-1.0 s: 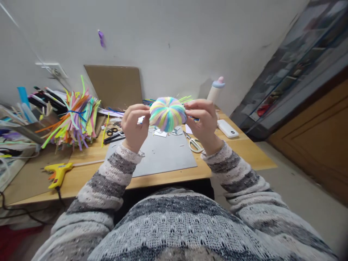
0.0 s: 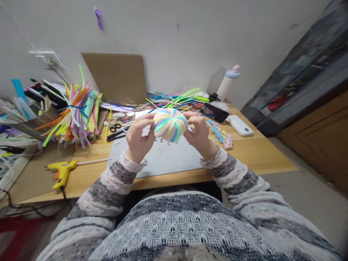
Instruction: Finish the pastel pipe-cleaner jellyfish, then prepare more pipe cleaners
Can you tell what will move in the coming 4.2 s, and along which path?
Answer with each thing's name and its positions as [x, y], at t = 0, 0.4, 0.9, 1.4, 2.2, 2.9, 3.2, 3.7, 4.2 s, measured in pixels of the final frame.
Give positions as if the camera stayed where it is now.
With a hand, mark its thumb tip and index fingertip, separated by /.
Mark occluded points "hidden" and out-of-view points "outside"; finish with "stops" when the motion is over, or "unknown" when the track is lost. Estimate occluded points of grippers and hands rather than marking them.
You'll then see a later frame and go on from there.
pastel pipe-cleaner jellyfish: [170, 125] [163, 104] [174, 133] [175, 142] [168, 143] [164, 143] [168, 149] [170, 147] [170, 147]
left hand: [155, 126]/[155, 123] [150, 110]/[150, 105] [153, 133]/[155, 125] [163, 138]/[162, 136] [141, 120]/[154, 120] [153, 137]/[165, 137] [161, 139]/[169, 139] [163, 144]/[167, 139] [163, 144]/[166, 140]
right hand: [181, 127]/[186, 125] [173, 104]/[172, 93] [178, 128]/[177, 116] [179, 136]/[179, 124] unknown

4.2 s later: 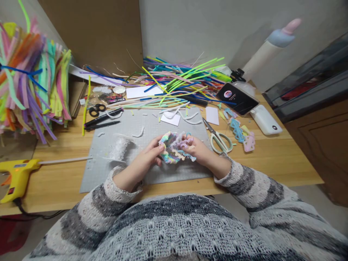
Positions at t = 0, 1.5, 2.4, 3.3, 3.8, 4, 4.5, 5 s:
pastel pipe-cleaner jellyfish: [175, 148] hidden [166, 144] [167, 146] [166, 145] [168, 146] [167, 144] [171, 135]

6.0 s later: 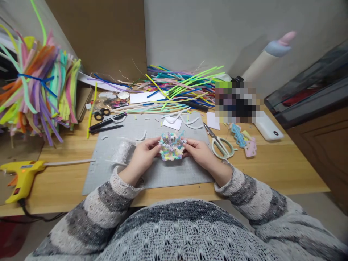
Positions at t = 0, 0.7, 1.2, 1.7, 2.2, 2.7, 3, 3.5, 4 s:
pastel pipe-cleaner jellyfish: [172, 146] [255, 123] [266, 127] [260, 129] stops
white spool of clear thread: [124, 152] [124, 152] [124, 152] [124, 152] [124, 152] [116, 152] [76, 143] [91, 100] [84, 93]
left hand: [163, 146]/[164, 138] [162, 144]/[160, 138] [165, 147]/[164, 142] [162, 145]/[162, 140] [115, 154]/[107, 139] [125, 160]/[114, 142] [94, 148]/[78, 138] [104, 108]/[87, 96] [65, 102]/[69, 103]
right hand: [179, 145]/[175, 139] [260, 125]/[262, 120] [277, 134]/[279, 131] [287, 131]/[286, 132] [193, 138]/[192, 141] [193, 171]/[182, 165] [199, 172]/[189, 164] [184, 163]/[181, 157] [185, 162]/[181, 157]

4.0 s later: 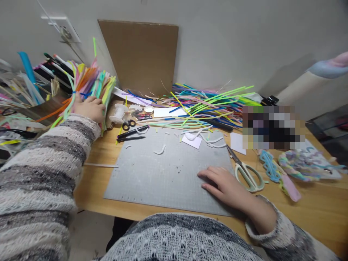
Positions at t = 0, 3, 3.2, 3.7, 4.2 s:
tied bundle of multicolored pipe cleaners: [87, 96] [93, 103] [96, 100] [92, 98] [80, 80]
left hand: [104, 112]/[107, 113] [99, 110]/[96, 97] [104, 109]/[102, 104] [97, 110]/[88, 97] [90, 99]/[73, 81]

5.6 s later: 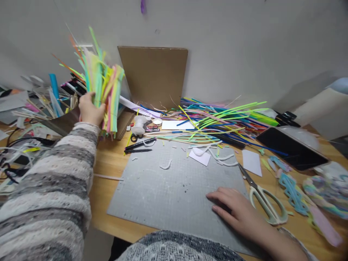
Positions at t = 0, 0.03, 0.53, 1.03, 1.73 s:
tied bundle of multicolored pipe cleaners: [101, 93] [104, 98] [110, 107] stops
left hand: [106, 105]/[95, 95] [112, 108]/[102, 99] [123, 120]/[120, 111] [186, 204]/[194, 208] [186, 201]/[192, 204]

